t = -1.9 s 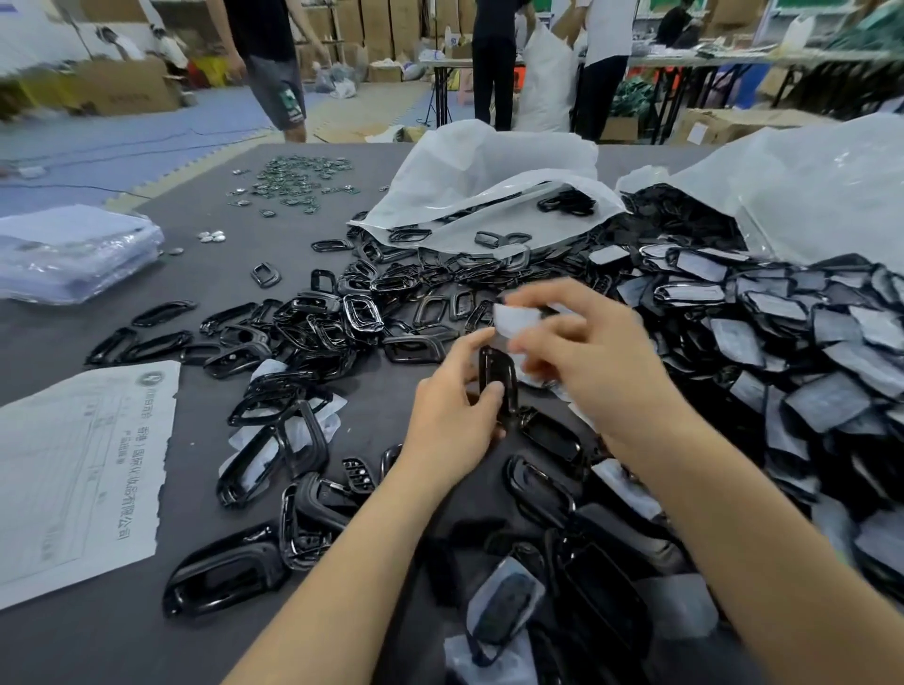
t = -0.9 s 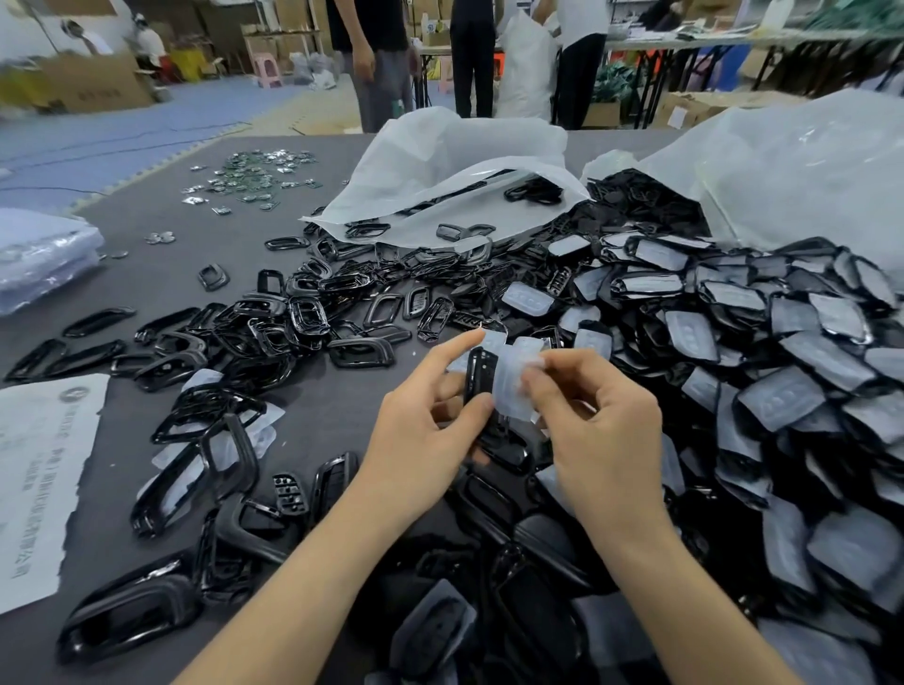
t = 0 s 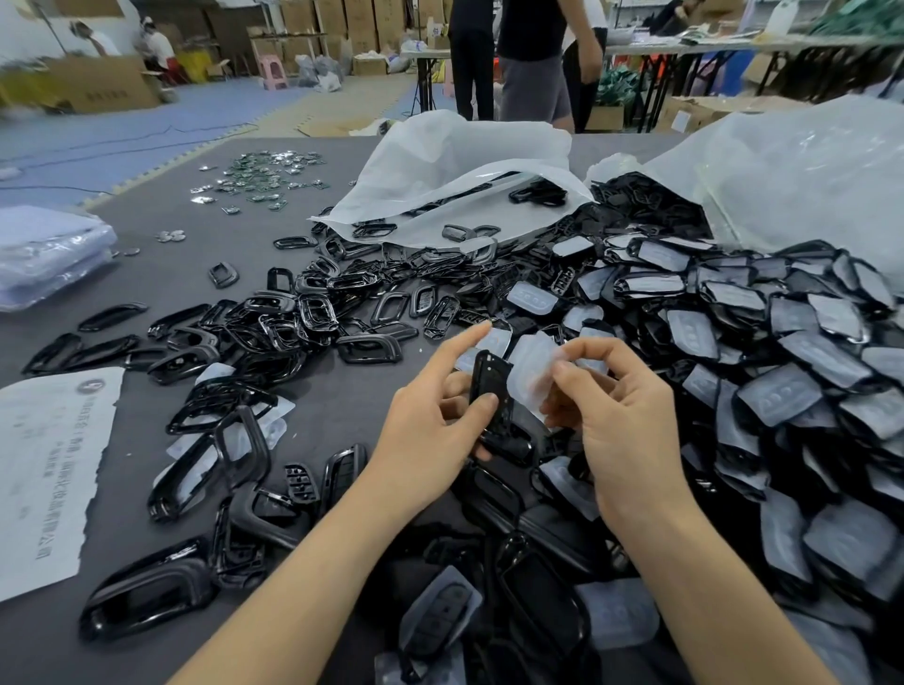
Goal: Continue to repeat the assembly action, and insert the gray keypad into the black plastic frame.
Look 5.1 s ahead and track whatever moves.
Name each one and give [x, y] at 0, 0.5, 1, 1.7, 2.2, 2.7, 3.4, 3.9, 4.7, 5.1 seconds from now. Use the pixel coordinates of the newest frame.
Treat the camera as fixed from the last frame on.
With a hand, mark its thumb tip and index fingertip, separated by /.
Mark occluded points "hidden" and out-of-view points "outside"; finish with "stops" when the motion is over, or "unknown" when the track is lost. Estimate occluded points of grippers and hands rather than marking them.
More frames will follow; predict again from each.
black plastic key frame: [490, 387] [486, 378] [485, 372] [488, 385] [504, 379] [504, 395] [527, 412] [532, 431] [532, 416] [515, 387]
translucent gray keypad: [533, 373] [532, 358] [526, 386] [536, 390] [504, 404] [516, 408] [530, 403] [536, 425] [534, 409] [514, 380]
left hand: [488, 397]/[498, 328] [497, 391]/[514, 386] [496, 393]/[504, 407] [490, 404]/[492, 388] [506, 399]/[508, 370] [513, 408]/[528, 378] [545, 430]/[545, 356] [524, 424]/[556, 376] [528, 424]/[549, 355] [513, 405]/[534, 338]
right hand: [551, 361]/[553, 362] [533, 373]/[561, 374] [503, 396]/[502, 355] [530, 379]/[531, 369] [508, 391]/[524, 397] [517, 389]/[532, 398] [530, 393]/[530, 389] [522, 378]/[514, 394] [531, 359]/[523, 392] [531, 370]/[516, 367]

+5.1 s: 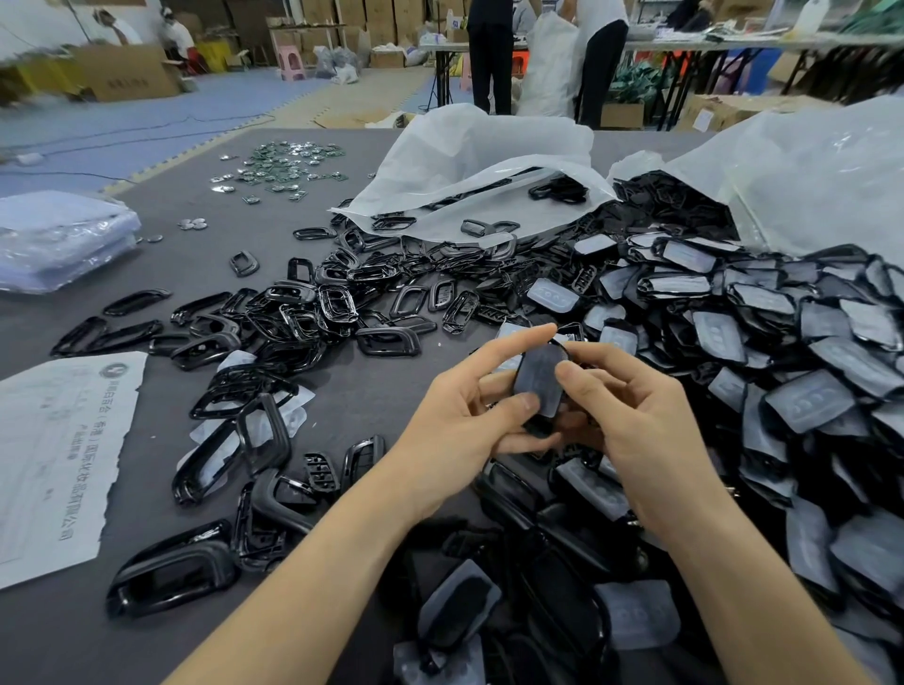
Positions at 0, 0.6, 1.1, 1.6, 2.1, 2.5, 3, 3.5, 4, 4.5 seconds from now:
black plastic key frame: [538, 384] [533, 378] [537, 381] [547, 399] [550, 397] [542, 400] [536, 402] [538, 404] [537, 374] [539, 387]
translucent gray keypad: [538, 377] [533, 368] [535, 371] [547, 392] [552, 391] [545, 393] [537, 396] [539, 400] hidden hidden
left hand: [535, 402]/[559, 336] [528, 395]/[545, 326] [530, 399]/[545, 324] [539, 410]/[554, 324] [536, 414]/[554, 339] [526, 393]/[545, 349] [524, 385]/[544, 352] [519, 395]/[549, 382] [521, 364]/[542, 353] [513, 366]/[546, 372]
right hand: [556, 368]/[541, 364] [538, 380]/[529, 345] [539, 383]/[539, 343] [560, 369]/[549, 370] [553, 372]/[555, 369] [536, 386]/[549, 374] [532, 388]/[541, 377] [549, 388]/[559, 365] [553, 366]/[550, 372] [562, 381]/[539, 371]

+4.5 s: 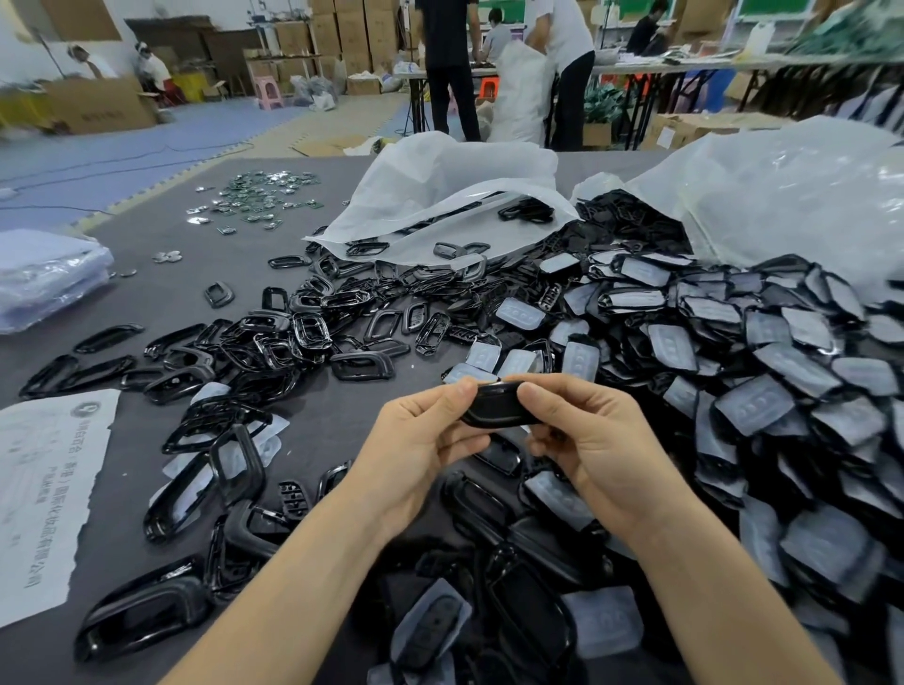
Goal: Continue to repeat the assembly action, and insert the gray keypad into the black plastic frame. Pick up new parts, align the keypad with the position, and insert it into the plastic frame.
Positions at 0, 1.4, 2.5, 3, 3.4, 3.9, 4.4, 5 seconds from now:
black plastic key frame: [497, 405] [564, 468] stops
glossy black hollow frame: [362, 367] [371, 373] [407, 409] [436, 431] [443, 429] [445, 429] [415, 386] [403, 374]
black frame with gray keypad fitted: [429, 627] [429, 627] [406, 523] [482, 401] [485, 386] [482, 385] [617, 393] hidden
left hand: [475, 386]/[507, 390] [372, 389]/[381, 345] [410, 384]/[431, 373] [442, 405]/[469, 405] [459, 392]/[482, 393] [470, 387]/[495, 387] [408, 358]/[433, 351] [397, 373]/[409, 340]
right hand: [520, 398]/[500, 390] [560, 391]/[553, 396] [415, 533]/[419, 531] [481, 425]/[484, 447] [488, 409]/[488, 409] [512, 406]/[492, 405] [653, 421]/[639, 393] [555, 406]/[479, 379]

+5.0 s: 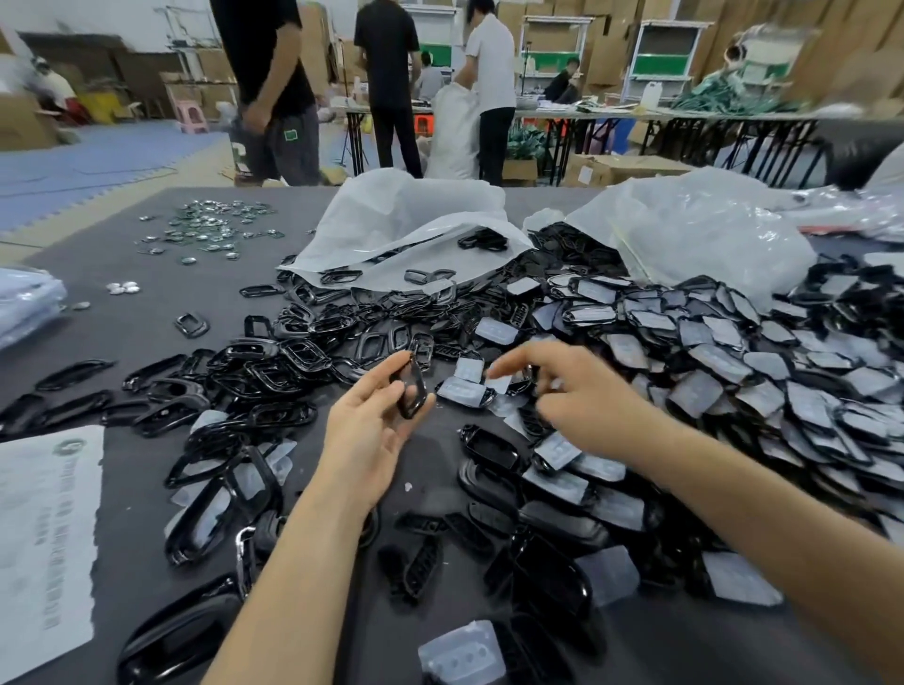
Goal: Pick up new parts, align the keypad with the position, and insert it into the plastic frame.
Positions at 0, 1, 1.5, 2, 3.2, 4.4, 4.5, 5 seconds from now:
glossy black hollow frame: [410, 387] [458, 433] [466, 428] [475, 413] [475, 425] [472, 417] [473, 416] [471, 396]
small black button insert: hidden [476, 396] [477, 392] [478, 390] [486, 386] [516, 377] [526, 383] [504, 387]
left hand: [402, 387]/[413, 357] [472, 402]/[476, 400] [457, 396]/[473, 390] [456, 385]/[482, 377] [466, 392]/[486, 395] [474, 412]/[486, 388] [474, 415]/[485, 385] [473, 402]/[471, 359]
right hand: [549, 404]/[486, 385] [483, 391]/[484, 381] [490, 392]/[494, 388] [495, 394]/[496, 392] [506, 386]/[500, 373] [517, 380]/[527, 379] [516, 385]/[531, 379] [502, 396]/[502, 405]

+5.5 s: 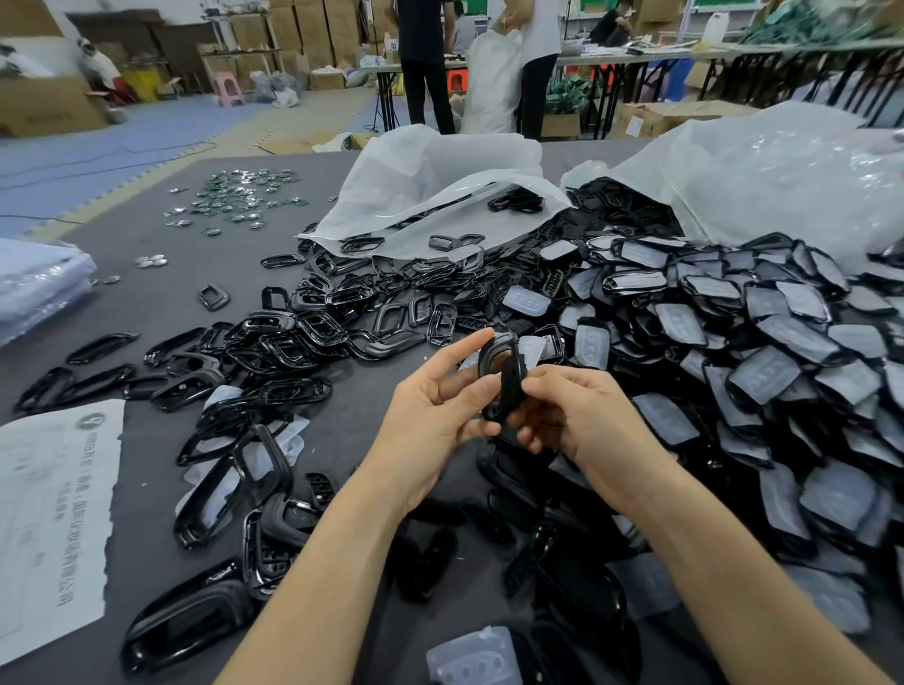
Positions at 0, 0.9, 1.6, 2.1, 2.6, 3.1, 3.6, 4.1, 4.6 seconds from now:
glossy black hollow frame: [499, 374] [499, 375] [505, 377] [506, 380] [519, 374] [528, 372] [527, 386] [525, 376] [498, 384]
small black button insert: [511, 381] [504, 380] [511, 380] [511, 380] [523, 374] [530, 372] [527, 387] hidden hidden
left hand: [500, 385]/[499, 335] [503, 385]/[501, 332] [504, 388]/[504, 334] [512, 388]/[509, 332] [519, 398]/[520, 338] [503, 388]/[508, 353] [494, 380]/[503, 368] [492, 365]/[508, 364] [487, 380]/[498, 350]
right hand: [518, 383]/[505, 402] [509, 384]/[495, 393] [505, 386]/[515, 384] [505, 388]/[512, 385] [512, 383]/[521, 377] [517, 373]/[511, 367] [508, 392]/[505, 386] [510, 386]/[521, 388] [503, 388]/[500, 386]

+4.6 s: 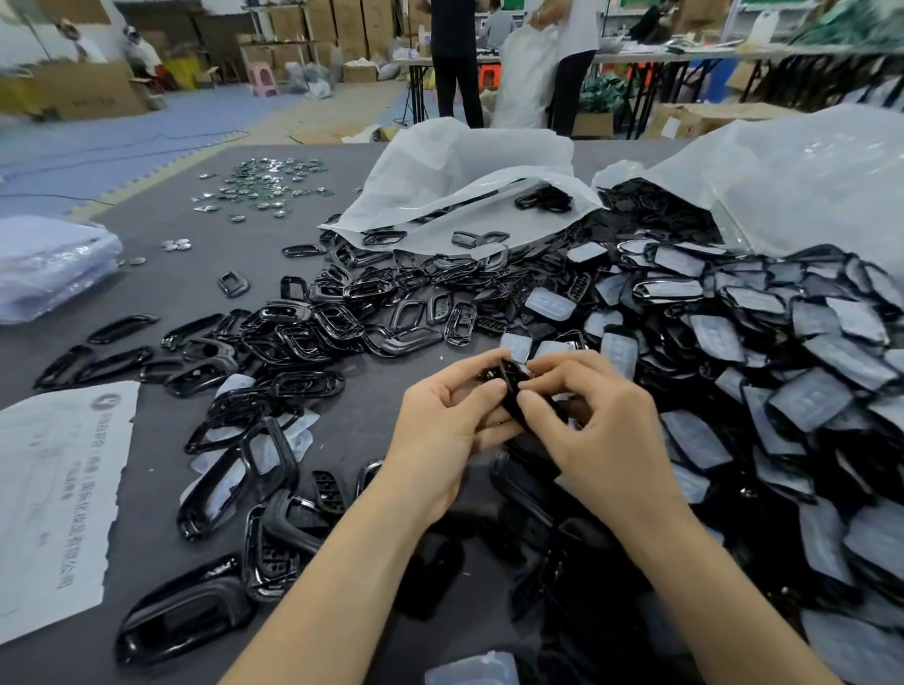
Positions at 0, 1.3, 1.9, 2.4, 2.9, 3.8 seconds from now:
glossy black hollow frame: [516, 391] [530, 396] [540, 398] [536, 395] [536, 403] [530, 406]
left hand: [504, 386]/[518, 355] [516, 385]/[549, 388] [525, 390]/[546, 369] [521, 386]/[547, 381] [523, 388]/[547, 378] [527, 417]/[547, 371]
right hand: [522, 396]/[518, 394] [550, 372]/[547, 367] [554, 368]/[569, 367] [547, 367]/[553, 371] [547, 374]/[548, 361] [541, 384]/[545, 359]

